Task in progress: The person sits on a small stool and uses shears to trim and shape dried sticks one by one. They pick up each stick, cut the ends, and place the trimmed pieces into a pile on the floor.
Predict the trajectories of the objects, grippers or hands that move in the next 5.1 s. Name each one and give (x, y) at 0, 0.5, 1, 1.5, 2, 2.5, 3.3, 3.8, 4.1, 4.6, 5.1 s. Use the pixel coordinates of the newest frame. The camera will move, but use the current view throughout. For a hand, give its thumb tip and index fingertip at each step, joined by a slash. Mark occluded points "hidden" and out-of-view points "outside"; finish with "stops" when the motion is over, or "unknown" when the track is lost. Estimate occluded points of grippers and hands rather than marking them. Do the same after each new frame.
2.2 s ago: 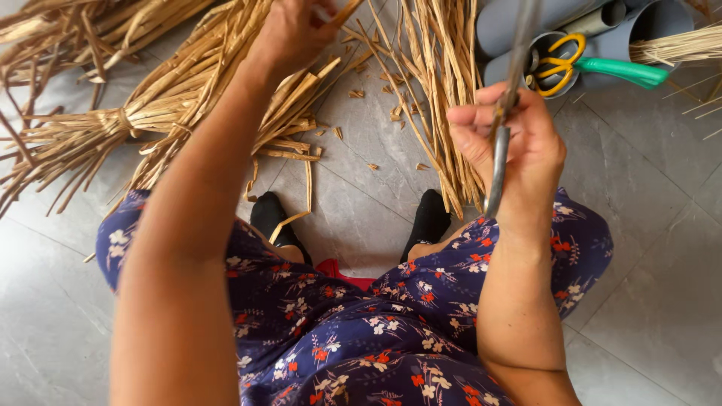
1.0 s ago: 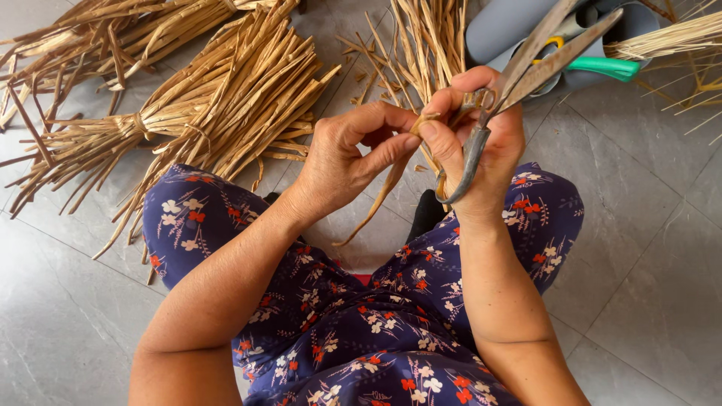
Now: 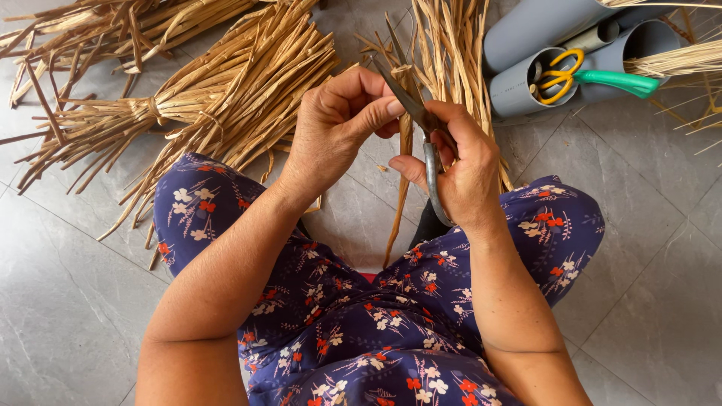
large metal shears: (426, 120) (419, 122) (439, 115) (509, 132) (479, 134) (441, 122) (562, 102) (524, 119) (463, 119) (437, 128) (434, 132)
dried tapered stick: (404, 169) (393, 171) (389, 132) (496, 120) hidden hidden hidden hidden hidden hidden hidden
long bent dried stick: hidden hidden hidden hidden hidden (290, 113) (424, 162) (402, 190) (397, 184) (407, 202) (414, 206)
left hand: (397, 101)/(396, 102) (387, 100)/(388, 97) (443, 201)/(450, 193) (409, 221)/(409, 214) (348, 163)/(349, 152) (300, 98)/(295, 95) (428, 157)/(436, 154) (444, 144)/(438, 125) (419, 120)/(421, 107) (406, 110)/(407, 104) (405, 107)/(402, 110)
right hand: (388, 161)/(425, 111) (387, 159)/(411, 115) (430, 126)/(418, 115) (495, 149)/(509, 132) (465, 154)/(480, 132) (426, 148)/(442, 120) (491, 131)/(526, 90) (460, 147)/(493, 106) (421, 164)/(462, 107) (394, 174)/(441, 111) (393, 171)/(427, 123)

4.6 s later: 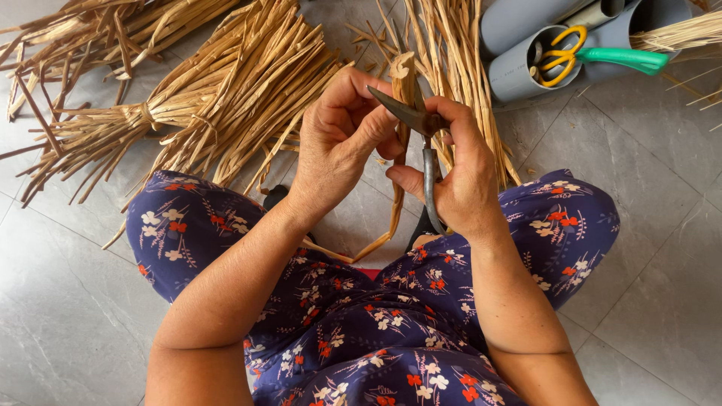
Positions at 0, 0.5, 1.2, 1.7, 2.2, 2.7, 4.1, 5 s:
large metal shears: (428, 123) (425, 128) (418, 127) (412, 128) (435, 119) (557, 119) (450, 118) (454, 132)
long bent dried stick: (398, 203) (405, 208) (396, 208) (388, 209) (358, 139) (509, 115) hidden hidden
dried stick: hidden hidden hidden hidden hidden (288, 134) (310, 129) (409, 150)
left hand: (392, 108)/(393, 101) (391, 105)/(388, 108) (388, 111)/(385, 114) (378, 111)/(376, 112) (461, 222)/(469, 212) (421, 156)/(419, 150) (308, 124)/(300, 129) (389, 144)/(388, 120)
right hand: (385, 173)/(431, 105) (384, 170)/(417, 118) (382, 174)/(408, 120) (382, 168)/(403, 125) (427, 152)/(421, 142) (516, 144)/(538, 114) (434, 144)/(449, 114) (407, 153)/(435, 117)

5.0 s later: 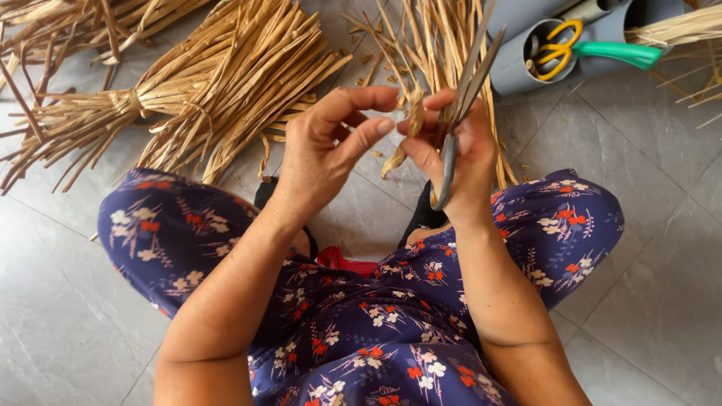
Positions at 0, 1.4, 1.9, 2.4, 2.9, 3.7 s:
large metal shears: (453, 118) (494, 119) (480, 115) (409, 128) (400, 130) (421, 108)
dried stick: (411, 130) (423, 130) (409, 128) (385, 111) (375, 119) (366, 125)
left hand: (388, 128)/(387, 104) (412, 140)/(406, 123) (397, 131)/(392, 124) (368, 113)/(368, 103) (365, 110)/(364, 111) (337, 110)/(332, 105)
right hand: (405, 139)/(434, 103) (419, 146)/(458, 108) (417, 146)/(450, 102) (372, 177)/(408, 109) (370, 173)/(400, 117) (399, 130)/(401, 118)

